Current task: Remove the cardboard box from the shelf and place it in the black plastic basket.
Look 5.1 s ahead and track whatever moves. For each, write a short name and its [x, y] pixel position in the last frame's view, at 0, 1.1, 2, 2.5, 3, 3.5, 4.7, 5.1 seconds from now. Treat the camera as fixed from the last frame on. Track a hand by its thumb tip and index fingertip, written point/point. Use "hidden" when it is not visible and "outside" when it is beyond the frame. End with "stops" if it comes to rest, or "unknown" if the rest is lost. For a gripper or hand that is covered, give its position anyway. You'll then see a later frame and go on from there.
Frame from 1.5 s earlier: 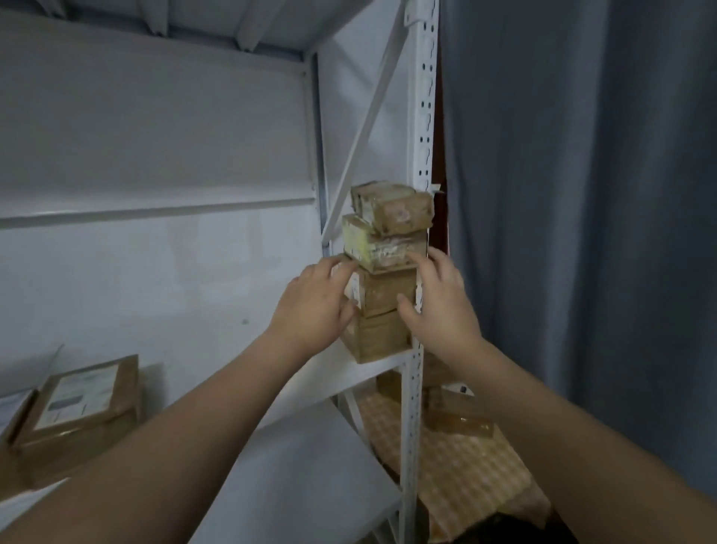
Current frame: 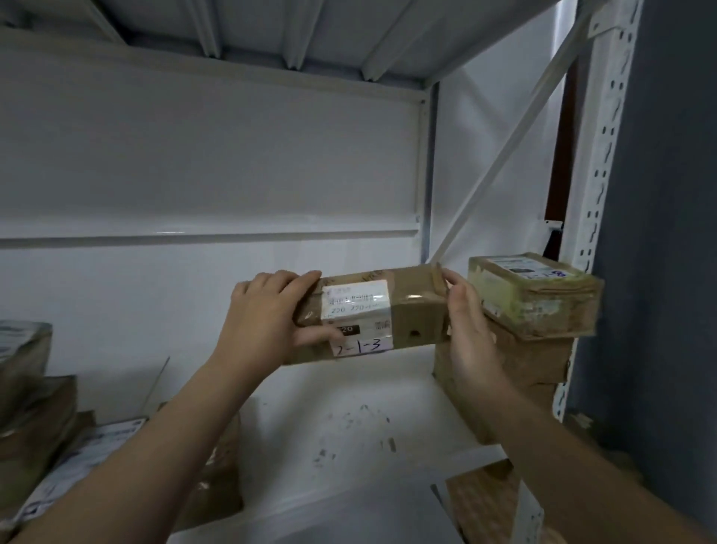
narrow cardboard box marked 2-1-3: [367, 314] [258, 371] [121, 434] [113, 418] stops
yellow-taped cardboard box marked 2-1-8: [533, 295] [533, 295] [533, 295] [533, 295] [533, 295] [520, 290] [546, 261] [503, 274]
left hand: [346, 327]/[315, 274] [213, 415]/[213, 395] [37, 516]/[47, 481] [202, 446]/[213, 425] [522, 368]/[510, 316] [537, 312]/[532, 275] [556, 306]/[537, 272] [532, 341]/[493, 283]
right hand: [445, 286]/[437, 267] [245, 393]/[267, 353] [63, 508]/[81, 456] [259, 454]/[256, 406] [562, 381]/[550, 350] [609, 304]/[624, 282] [617, 313]/[637, 273] [584, 340]/[622, 296]

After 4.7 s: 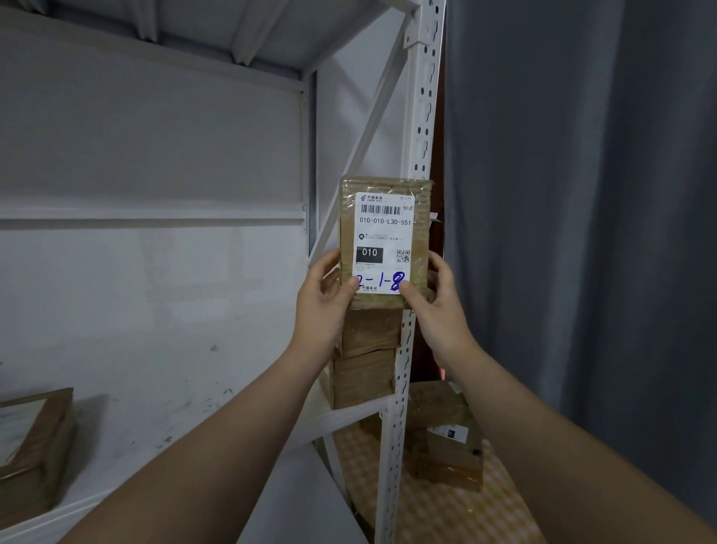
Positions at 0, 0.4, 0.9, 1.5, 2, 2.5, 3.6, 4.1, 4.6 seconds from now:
yellow-taped cardboard box marked 2-1-8: [384, 243] [339, 255] [77, 347] [31, 389] [42, 393] [8, 401] stops
small cardboard box marked 4-3-5: [370, 329] [370, 329] [370, 329] [370, 329] [370, 329] [370, 329] [332, 295] [308, 271] [268, 291]
left hand: [355, 277]/[343, 249] [306, 305]/[276, 256] outside outside outside [156, 388]/[166, 366] [316, 320]/[298, 295] [287, 317]/[267, 276] [227, 336]/[215, 305]
right hand: [401, 281]/[419, 248] [352, 302]/[379, 264] [23, 452]/[44, 369] outside [17, 426]/[5, 378] [242, 374]/[243, 350] [330, 321]/[363, 304] [314, 301]/[333, 272] [273, 322]/[282, 301]

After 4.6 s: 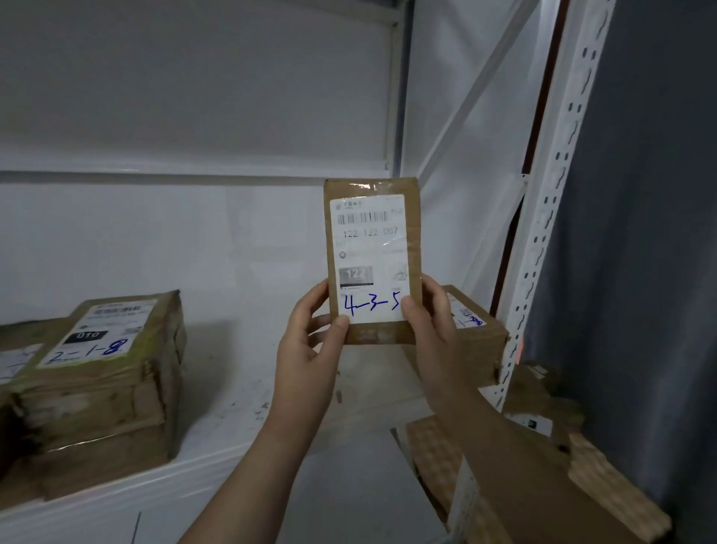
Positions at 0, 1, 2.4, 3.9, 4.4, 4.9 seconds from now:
small cardboard box marked 4-3-5: [373, 260] [223, 372] [218, 378] [218, 378] [218, 378] hidden
wide cardboard box with 150 label and yellow note: [470, 334] [470, 334] [450, 335] [427, 359] outside outside
left hand: [344, 313]/[333, 275] [180, 412]/[181, 393] [442, 324]/[424, 325] [387, 387]/[379, 345] outside/[425, 537] unknown
right hand: [394, 299]/[402, 275] [222, 405]/[235, 356] [497, 347]/[497, 328] [470, 396]/[482, 362] outside unknown

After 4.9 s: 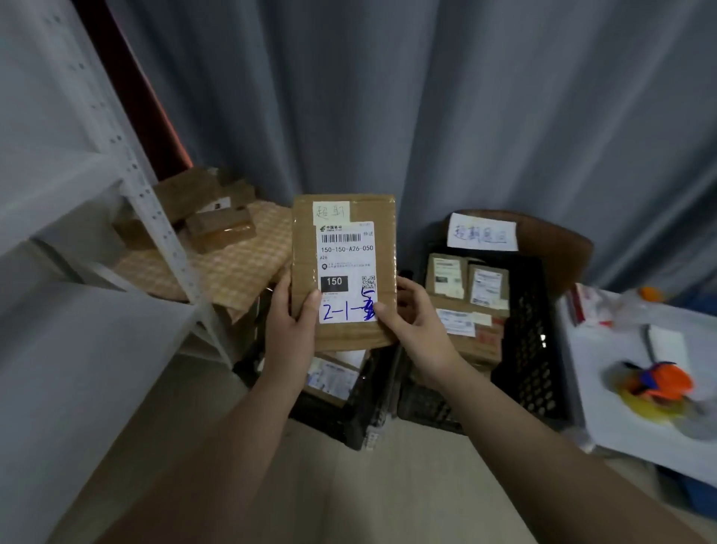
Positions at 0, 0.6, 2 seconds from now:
wide cardboard box with 150 label and yellow note: [345, 273] [538, 330] [518, 248]
left hand: [316, 289]/[300, 263] [503, 334]/[483, 319] [491, 254]/[480, 253]
right hand: [375, 303]/[389, 276] [559, 356]/[561, 341] [534, 255]/[545, 248]

